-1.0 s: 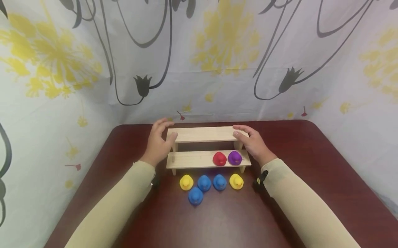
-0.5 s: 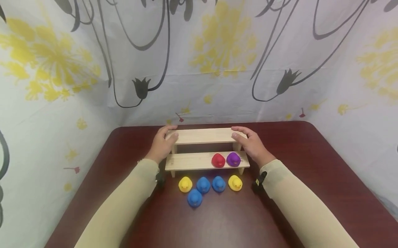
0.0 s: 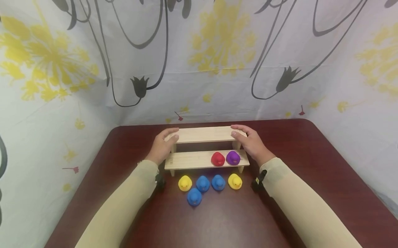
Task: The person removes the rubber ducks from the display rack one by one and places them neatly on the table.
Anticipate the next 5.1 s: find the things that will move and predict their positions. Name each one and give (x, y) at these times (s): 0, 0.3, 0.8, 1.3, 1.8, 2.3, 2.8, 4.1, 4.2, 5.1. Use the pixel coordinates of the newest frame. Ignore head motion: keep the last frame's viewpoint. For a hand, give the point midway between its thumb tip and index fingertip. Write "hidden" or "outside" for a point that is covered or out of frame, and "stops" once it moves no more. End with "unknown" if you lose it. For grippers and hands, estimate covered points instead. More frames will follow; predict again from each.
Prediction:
red rubber duck: (218, 159) (218, 159) (218, 159) (218, 159) (218, 159) (218, 159) (218, 159) (217, 173) (216, 175) (213, 194)
right hand: (235, 130) (235, 129) (242, 123) (229, 143) (222, 158) (222, 161) (222, 160) (221, 177) (221, 178) (216, 196)

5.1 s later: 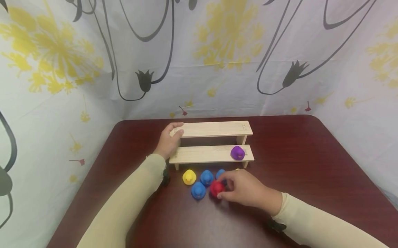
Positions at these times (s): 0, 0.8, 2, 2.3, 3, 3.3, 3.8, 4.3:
right hand: (221, 191) (221, 195) (224, 180) (232, 162) (241, 154) (242, 154) (242, 155) (241, 158)

